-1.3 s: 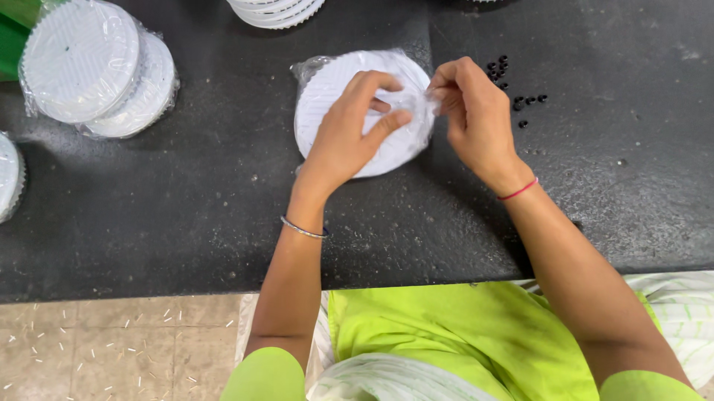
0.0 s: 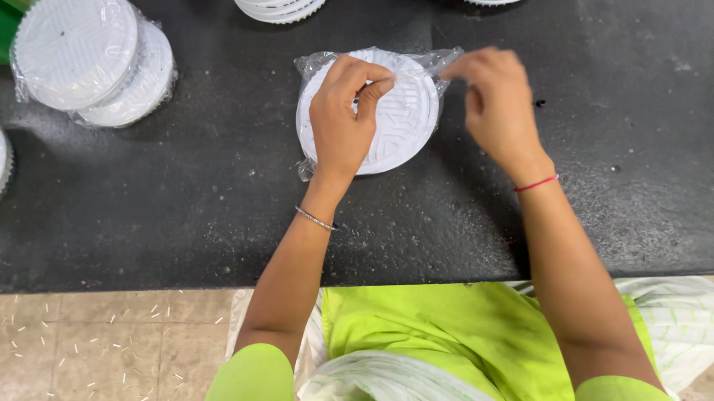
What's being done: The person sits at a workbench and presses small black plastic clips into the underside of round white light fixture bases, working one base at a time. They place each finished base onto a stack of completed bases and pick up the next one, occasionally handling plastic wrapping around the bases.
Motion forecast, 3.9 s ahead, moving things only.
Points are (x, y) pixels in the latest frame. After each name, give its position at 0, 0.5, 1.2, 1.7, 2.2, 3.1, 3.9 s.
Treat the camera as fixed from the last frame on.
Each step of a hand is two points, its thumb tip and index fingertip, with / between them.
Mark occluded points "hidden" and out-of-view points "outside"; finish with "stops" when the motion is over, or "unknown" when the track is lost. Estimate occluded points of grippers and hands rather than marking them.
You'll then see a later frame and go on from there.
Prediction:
round white light fixture base: (367, 110) (359, 106) (359, 105) (369, 110) (374, 109) (392, 100) (385, 99)
clear plastic wrapper: (374, 105) (368, 101) (376, 100) (375, 102) (325, 86) (286, 159) hidden
left hand: (387, 79)/(383, 78) (357, 63)/(350, 67) (321, 58)/(316, 55) (307, 84)/(308, 83) (241, 60)/(247, 60) (270, 172)/(259, 144) (295, 290)/(291, 288)
right hand: (480, 94)/(453, 72) (442, 112)/(436, 97) (448, 98)/(444, 90) (436, 96)/(431, 80) (446, 92)/(436, 82) (467, 81)/(457, 72) (465, 82)/(455, 72)

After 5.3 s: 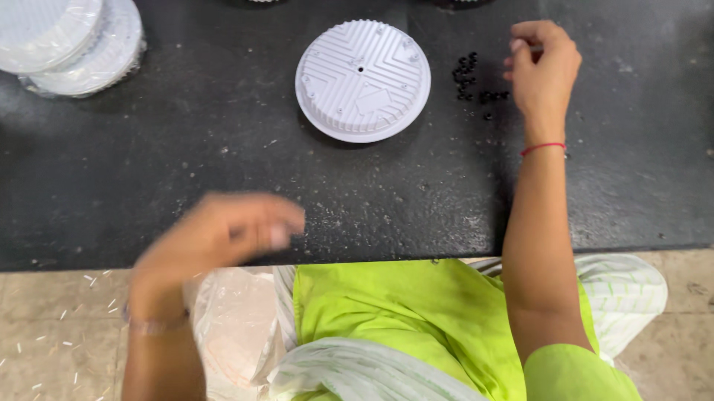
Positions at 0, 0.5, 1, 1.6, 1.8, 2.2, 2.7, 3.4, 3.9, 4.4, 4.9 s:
round white light fixture base: (363, 80) (361, 81) (370, 96) (378, 97) (381, 94) (383, 94) (384, 93) (381, 95) stops
small black plastic clip: hidden hidden hidden (448, 42) (387, 76) (383, 82) (384, 83) stops
left hand: (277, 232)/(289, 220) (327, 64)/(302, 49) (338, 79)/(323, 50) (347, 78)/(331, 49) (351, 76)/(331, 46) (355, 75)/(333, 44) (357, 74)/(335, 44) (354, 75)/(332, 45) (352, 76)/(331, 46) (348, 69)/(331, 45) (298, 48)/(306, 76)
right hand: (520, 41)/(515, 32) (484, 60)/(472, 44) (493, 61)/(490, 45) (441, 48)/(446, 41) (383, 74)/(381, 66) (379, 79)/(372, 71) (379, 84)/(372, 75) (384, 88)/(366, 77) (392, 100)/(366, 87) (411, 84)/(379, 81) (459, 78)/(435, 72)

